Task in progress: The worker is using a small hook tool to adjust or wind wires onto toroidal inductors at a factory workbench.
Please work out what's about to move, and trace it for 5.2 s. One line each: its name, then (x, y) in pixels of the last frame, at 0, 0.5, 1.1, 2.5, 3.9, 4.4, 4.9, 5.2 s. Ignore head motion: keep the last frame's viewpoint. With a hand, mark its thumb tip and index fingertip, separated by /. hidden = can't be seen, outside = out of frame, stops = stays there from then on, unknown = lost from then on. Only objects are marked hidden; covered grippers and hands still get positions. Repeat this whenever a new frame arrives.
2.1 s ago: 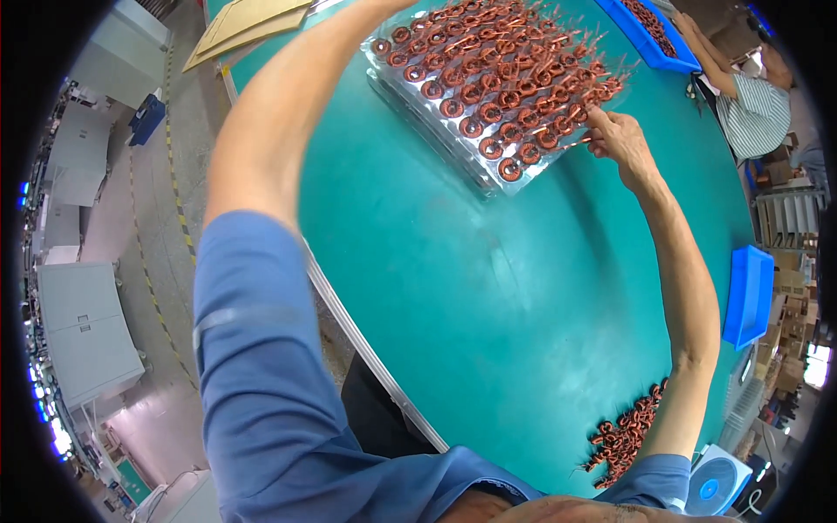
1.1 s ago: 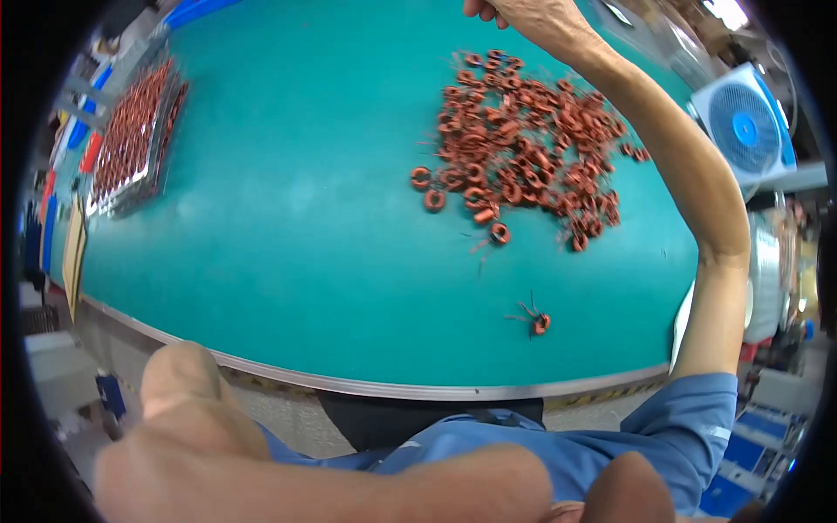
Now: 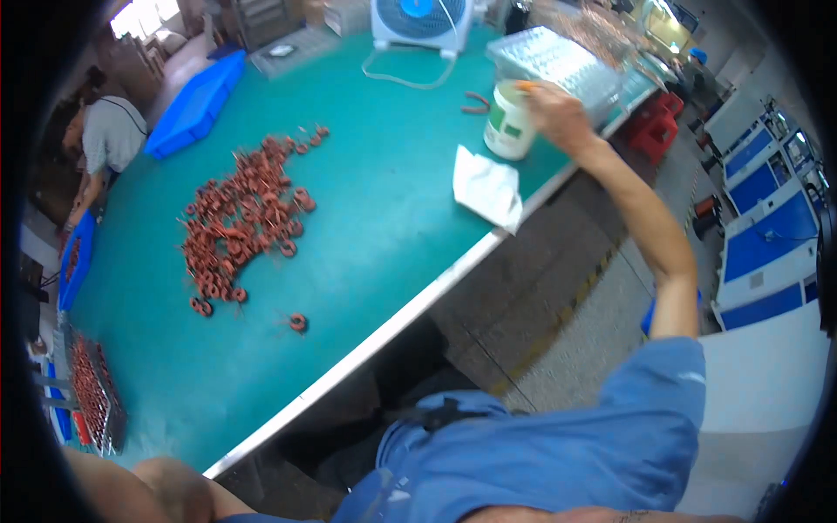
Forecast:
clear plastic blister tray: (556, 60) (565, 68) (552, 53) (572, 47) hidden hidden (108, 289) (122, 389)
clear plastic blister tray: hidden hidden (554, 63) (526, 113) outside (231, 481) (240, 469) (239, 462)
right hand: (529, 98)/(521, 84) (585, 107)/(586, 98) (593, 84)/(595, 84) (622, 46)/(621, 54) unknown

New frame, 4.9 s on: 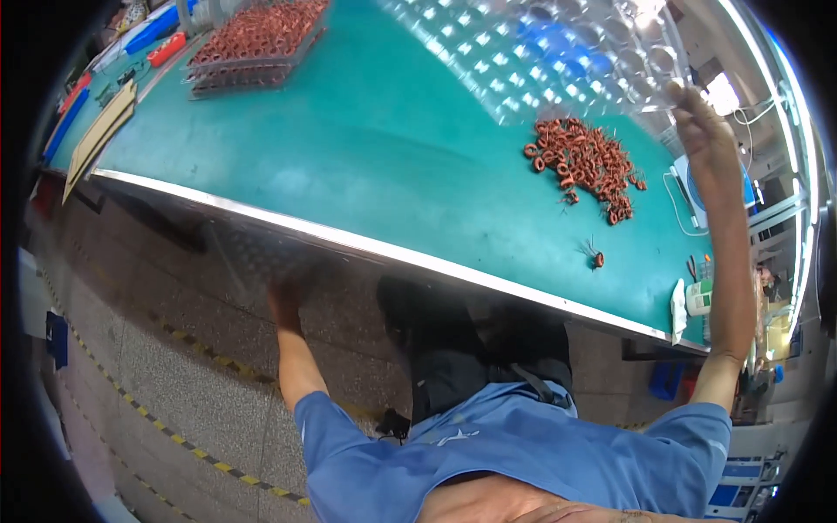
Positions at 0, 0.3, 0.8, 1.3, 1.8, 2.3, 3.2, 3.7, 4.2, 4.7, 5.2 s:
clear plastic blister tray: (549, 52) (430, 77) (421, 154) (421, 154) (421, 154) (421, 154) (421, 154) (421, 154) (414, 159) (417, 159) (421, 163)
clear plastic blister tray: (264, 255) (271, 250) (272, 268) (404, 293) stops
pile of copper toroidal inductors: (585, 162) (585, 162) (585, 162) (585, 162) (578, 165) (582, 166) (576, 214) (583, 210) (597, 201) (608, 206) (598, 200)
left hand: (290, 270)/(281, 257) (290, 275)/(280, 268) (288, 272)/(292, 265) (383, 355)/(389, 348) (556, 89)/(537, 79) (585, 110)/(580, 117) (568, 118)/(549, 115) (494, 162)/(487, 137) (455, 235)/(451, 200) (457, 231)/(453, 201) (463, 236)/(460, 209)
right hand: (695, 93)/(677, 81) (557, 171)/(551, 159) (562, 226)/(568, 202) (661, 188)/(663, 190) (634, 145)/(628, 142) (618, 137)/(607, 130) (612, 113)/(602, 110) (606, 145)/(599, 137) (560, 259)/(553, 240) (554, 216)/(552, 195) (523, 193)/(518, 184)

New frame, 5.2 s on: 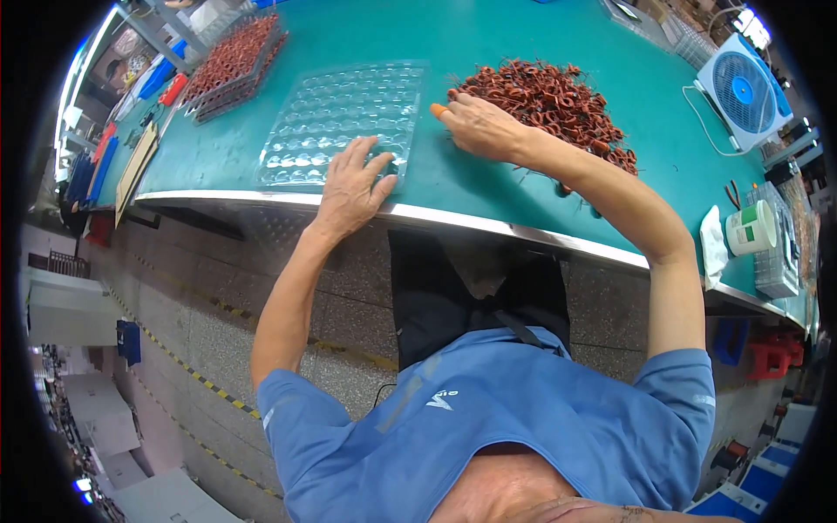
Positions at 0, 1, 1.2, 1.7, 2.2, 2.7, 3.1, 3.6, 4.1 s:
clear plastic blister tray: (345, 126) (337, 126) (322, 121) (344, 131) (364, 141) stops
copper toroidal inductor: hidden (517, 187) (526, 191) (534, 236) (513, 222) (494, 245) (503, 241) (494, 231) (487, 229)
left hand: (393, 179)/(388, 155) (357, 199)/(362, 170) (372, 145)/(369, 134) (358, 159)/(351, 137) (513, 224)/(504, 185) (507, 255)/(508, 235) (514, 252)/(516, 228) (503, 234)/(504, 214) (500, 236)/(505, 222)
right hand: (453, 124)/(447, 116) (520, 167)/(516, 160) (533, 172)/(526, 167) (543, 216)/(536, 209) (532, 204)/(526, 191) (521, 225)/(515, 221) (526, 217)/(515, 215) (531, 248)/(540, 240) (530, 243)/(536, 230)

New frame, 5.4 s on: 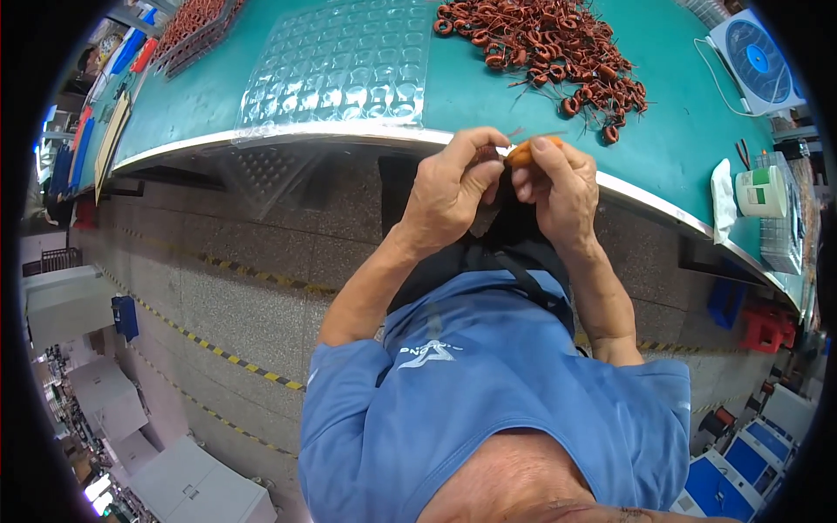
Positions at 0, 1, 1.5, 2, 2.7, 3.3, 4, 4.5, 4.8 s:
copper toroidal inductor: (489, 154) (457, 161) (476, 175) (469, 159) (394, 75) (280, 14) stops
left hand: (492, 164)/(498, 143) (468, 159)/(487, 153) (470, 190)/(480, 159) (475, 165)/(475, 149) (423, 95)/(411, 73) (422, 105)/(405, 81) (401, 100)/(392, 85) (456, 42)/(450, 11) (460, 51)/(468, 27)
right hand: (536, 142)/(514, 152) (531, 141)/(541, 121) (494, 161)/(485, 177) (500, 144)/(495, 159) (427, 52)/(429, 48) (290, 2)/outside (465, 28)/(454, 21) (493, 23)/(488, 15) (515, 29)/(512, 19)

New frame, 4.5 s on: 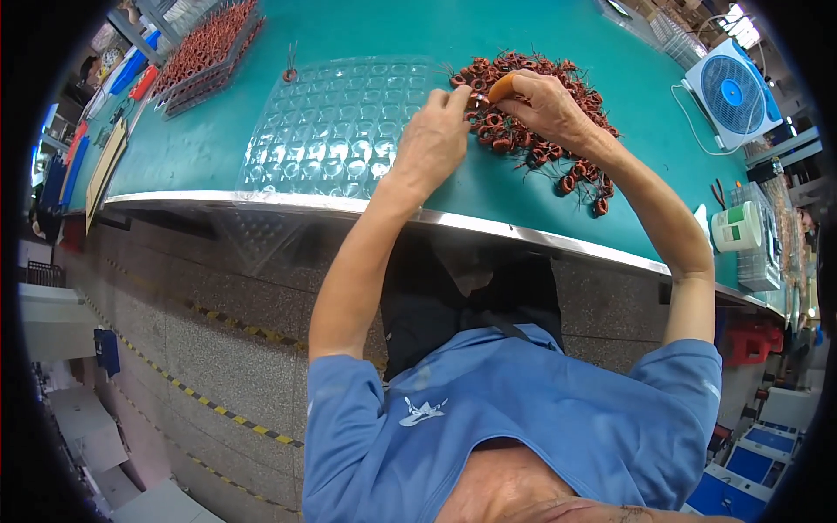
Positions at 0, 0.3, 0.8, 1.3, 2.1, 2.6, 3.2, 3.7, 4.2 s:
copper toroidal inductor: (473, 101) (468, 100) (446, 90) (486, 156) (501, 169) (484, 181) (480, 184) (489, 211) (486, 228)
left hand: (465, 120)/(461, 87) (466, 126)/(475, 102) (462, 100)/(461, 95) (508, 166)/(506, 145) (510, 172)/(508, 152) (501, 182)/(501, 177) (500, 193)/(504, 178) (499, 206)/(507, 203) (501, 228)/(520, 218)
right hand: (501, 102)/(496, 92) (522, 109)/(518, 98) (529, 119)/(525, 103) (525, 141)/(507, 133) (538, 181)/(547, 174) (537, 168)/(528, 160) (529, 177)/(513, 178) (531, 178)/(523, 182) (537, 205)/(537, 206)

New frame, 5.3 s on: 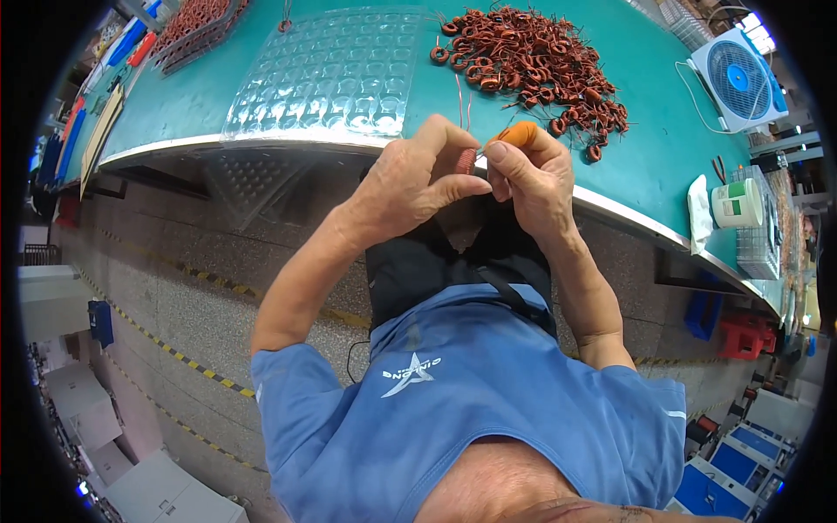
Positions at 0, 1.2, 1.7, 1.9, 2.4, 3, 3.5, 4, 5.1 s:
copper toroidal inductor: (464, 161) (478, 168) (461, 148) (462, 149) (448, 154) (403, 126) (311, 5) (299, 22) (299, 22)
left hand: (481, 188)/(468, 149) (487, 174)/(481, 149) (469, 141)/(483, 137) (472, 142)/(482, 137) (457, 146)/(470, 146) (416, 125)/(416, 111) (408, 114)/(395, 91) (398, 123)/(400, 104) (456, 84)/(472, 86)
right hand: (494, 145)/(495, 158) (506, 156)/(503, 165) (483, 147)/(484, 140) (482, 143)/(490, 119) (500, 108)/(475, 123) (421, 103)/(426, 96) outside outside (488, 71)/(488, 66)

